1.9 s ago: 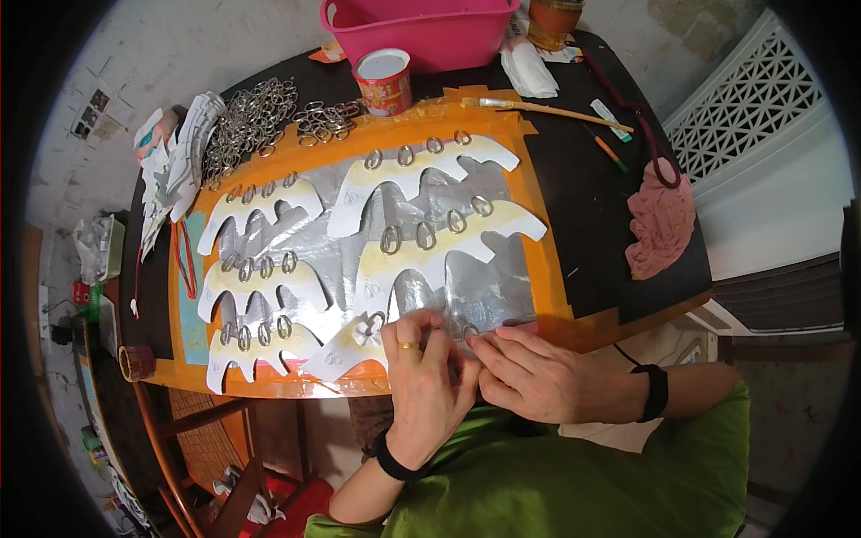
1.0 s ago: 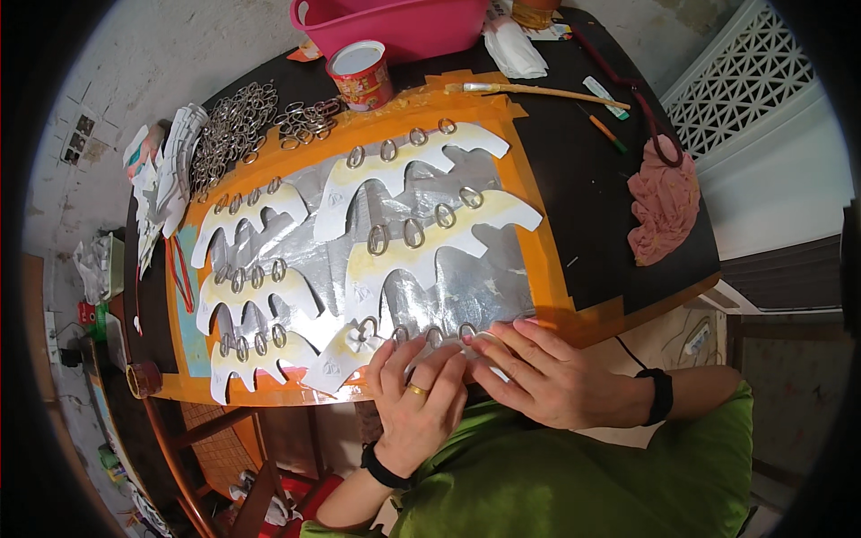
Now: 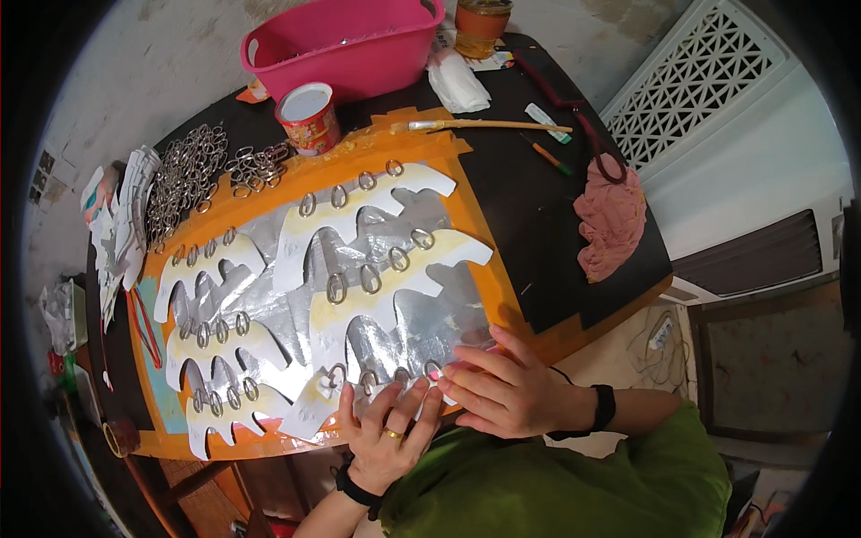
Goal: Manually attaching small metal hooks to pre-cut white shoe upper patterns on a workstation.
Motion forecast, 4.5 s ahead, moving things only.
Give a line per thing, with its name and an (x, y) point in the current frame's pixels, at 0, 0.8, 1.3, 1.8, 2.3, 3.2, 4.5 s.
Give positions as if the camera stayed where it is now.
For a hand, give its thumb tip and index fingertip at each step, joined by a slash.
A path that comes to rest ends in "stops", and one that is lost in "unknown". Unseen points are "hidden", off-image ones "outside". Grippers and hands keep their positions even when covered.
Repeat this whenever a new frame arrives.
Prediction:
white shoe upper pattern with metal hooks: (381, 389) (388, 378) (383, 383) (374, 407) (356, 425) (353, 434) (356, 445)
pink cloth rag: (611, 219) (606, 184) (615, 203) stops
left hand: (430, 414)/(432, 394) (430, 404)/(432, 384) (436, 404)/(438, 383) (450, 456)/(433, 418) (389, 457)/(415, 455) (421, 455)/(412, 440) (396, 455)/(401, 446)
right hand: (460, 426)/(443, 383) (607, 223)/(606, 188) (453, 370)/(454, 355) (450, 411)/(453, 402) (430, 455)/(442, 458) (429, 451)/(427, 418) (429, 465)/(422, 444)

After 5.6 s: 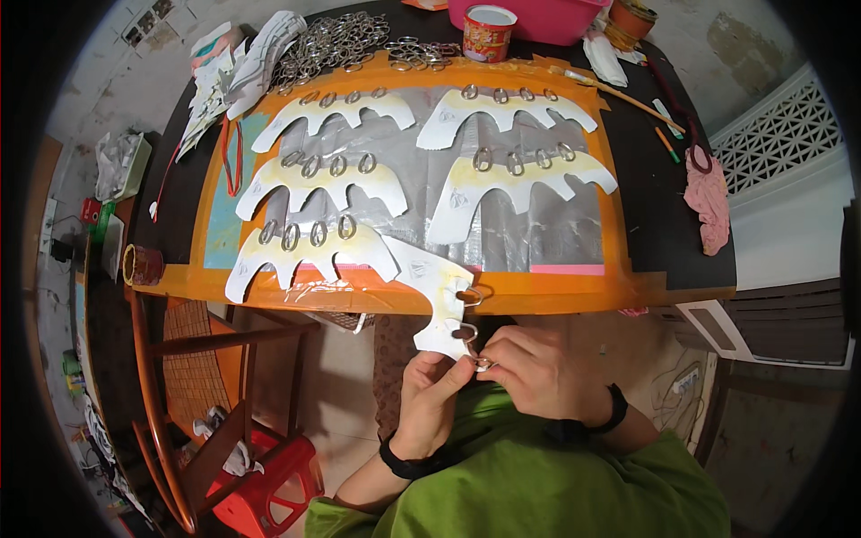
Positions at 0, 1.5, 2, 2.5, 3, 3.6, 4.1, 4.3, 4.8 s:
white shoe upper pattern with metal hooks: (445, 319) (448, 323) (459, 347) (456, 350) (466, 351) (462, 352) (463, 353) (467, 352) (481, 367)
left hand: (465, 364)/(467, 342) (458, 349)/(459, 332) (470, 365)/(467, 343) (463, 355)/(460, 331) (412, 353)/(350, 335) (466, 373)/(468, 364) (466, 372)/(461, 369) (468, 367)/(466, 365) (463, 377)/(465, 361)
right hand: (483, 375)/(490, 365) (480, 388)/(494, 371) (487, 376)/(495, 363) (480, 373)/(488, 362) (490, 366)/(481, 345) (484, 375)/(481, 357) (486, 376)/(482, 363) (492, 373)/(487, 361) (496, 381)/(499, 371)

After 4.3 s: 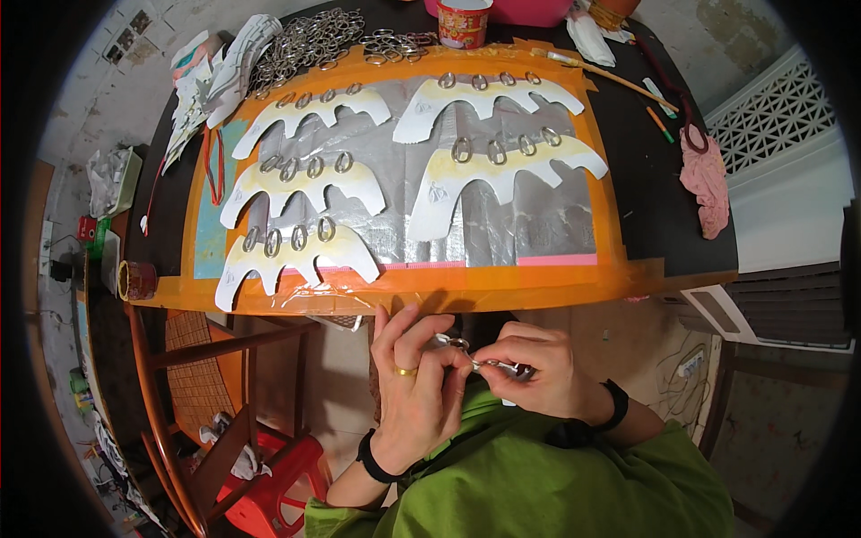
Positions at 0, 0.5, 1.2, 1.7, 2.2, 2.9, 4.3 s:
white shoe upper pattern with metal hooks: (457, 350) (471, 365) (471, 341) (462, 333) (467, 341) (474, 344) (450, 341)
left hand: (459, 365)/(456, 363) (454, 375)/(453, 360) (477, 398)/(409, 315) (474, 342)/(430, 302) (484, 366)/(436, 309) (491, 365)/(455, 308) (417, 323)/(423, 286)
right hand: (484, 371)/(477, 359) (487, 379)/(489, 369) (489, 352)/(493, 348) (479, 363)/(492, 349) (486, 364)/(490, 348) (491, 353)/(506, 344) (475, 363)/(462, 339)

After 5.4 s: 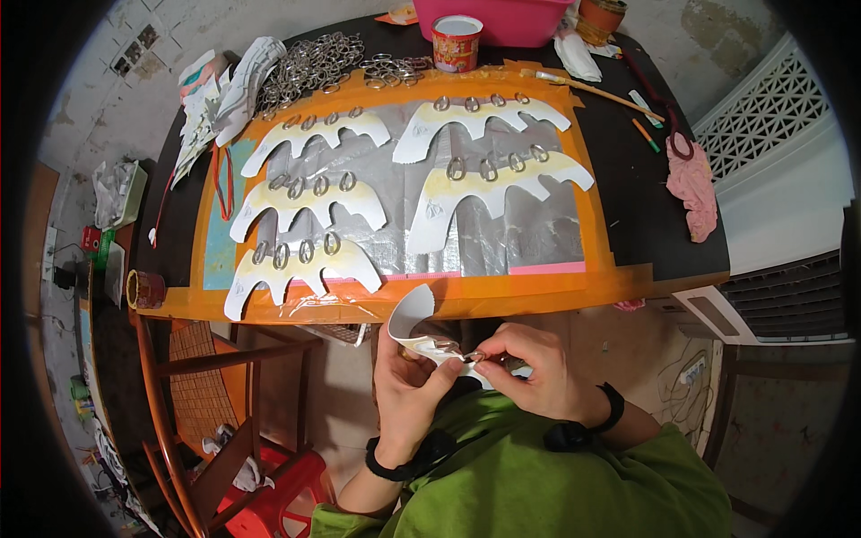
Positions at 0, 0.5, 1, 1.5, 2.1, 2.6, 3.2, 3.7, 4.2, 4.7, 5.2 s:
white shoe upper pattern with metal hooks: (444, 352) (443, 353) (455, 363) (454, 355) (456, 355) (451, 356) (483, 369) (664, 225) (684, 189) stops
left hand: (458, 363)/(416, 311) (453, 364)/(433, 335) (446, 354)/(431, 335) (462, 360)/(420, 317) (443, 359)/(402, 319) (427, 357)/(390, 322) (492, 393)/(435, 307) (524, 386)/(527, 323) (470, 397)/(493, 397) (478, 381)/(496, 379) (430, 227)/(415, 201)
right hand: (477, 369)/(480, 355) (478, 369)/(481, 358) (480, 366)/(476, 355) (481, 369)/(477, 352) (479, 369)/(473, 309) (497, 353)/(489, 290) (493, 395)/(472, 317) (666, 211)/(669, 167) (616, 398)/(586, 401) (655, 452)/(657, 450) (567, 175)/(568, 153)

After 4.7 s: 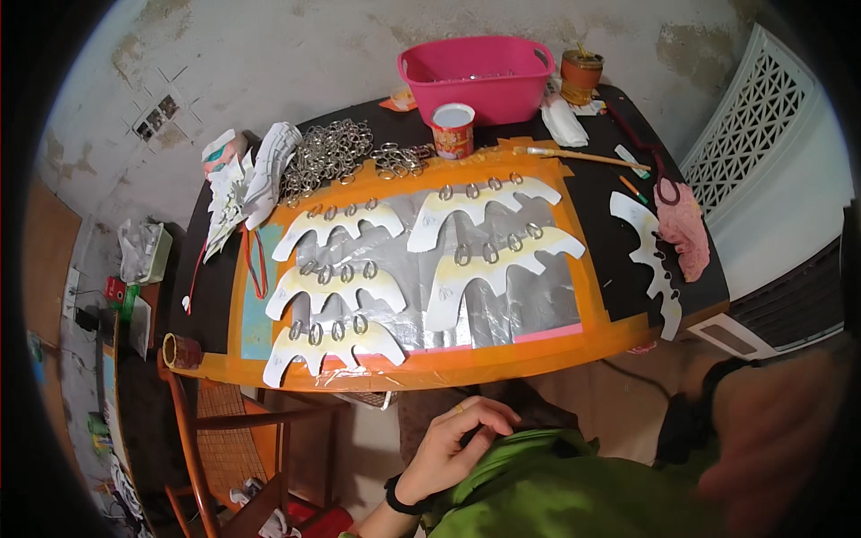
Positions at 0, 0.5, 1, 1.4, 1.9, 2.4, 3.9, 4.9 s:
white shoe upper pattern with metal hooks: (496, 265) (498, 264) (507, 288) (504, 334) (505, 338) (507, 337) (502, 344) (501, 344)
left hand: (492, 434)/(507, 431) (443, 305)/(429, 283) (430, 331)/(424, 308) (438, 378)/(432, 346) (462, 361)/(442, 313) (476, 342)/(444, 302) (470, 350)/(438, 308) (467, 361)/(464, 348)
right hand: (605, 476)/(590, 472) (564, 242)/(562, 221) (583, 256)/(579, 238) (531, 305)/(526, 290) (475, 328)/(473, 314) (478, 329)/(478, 314) (477, 339)/(475, 334) (480, 349)/(485, 343)

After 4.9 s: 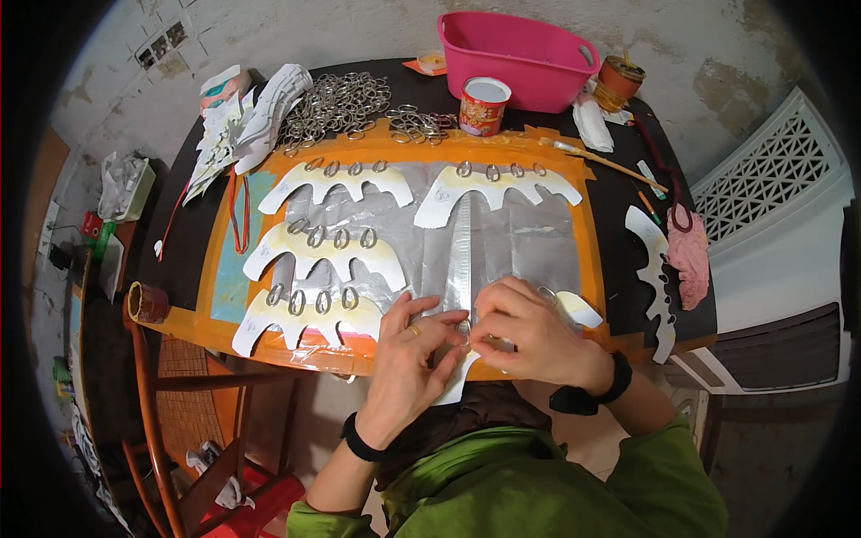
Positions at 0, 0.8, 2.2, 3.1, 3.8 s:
left hand: (458, 353)/(459, 339) (462, 350)/(458, 344) (465, 358)/(457, 356) (456, 357)/(453, 352) (432, 345)/(452, 331)
right hand: (476, 343)/(484, 338) (483, 354)/(480, 344) (494, 370)/(501, 372) (487, 362)/(474, 345) (481, 364)/(471, 350)

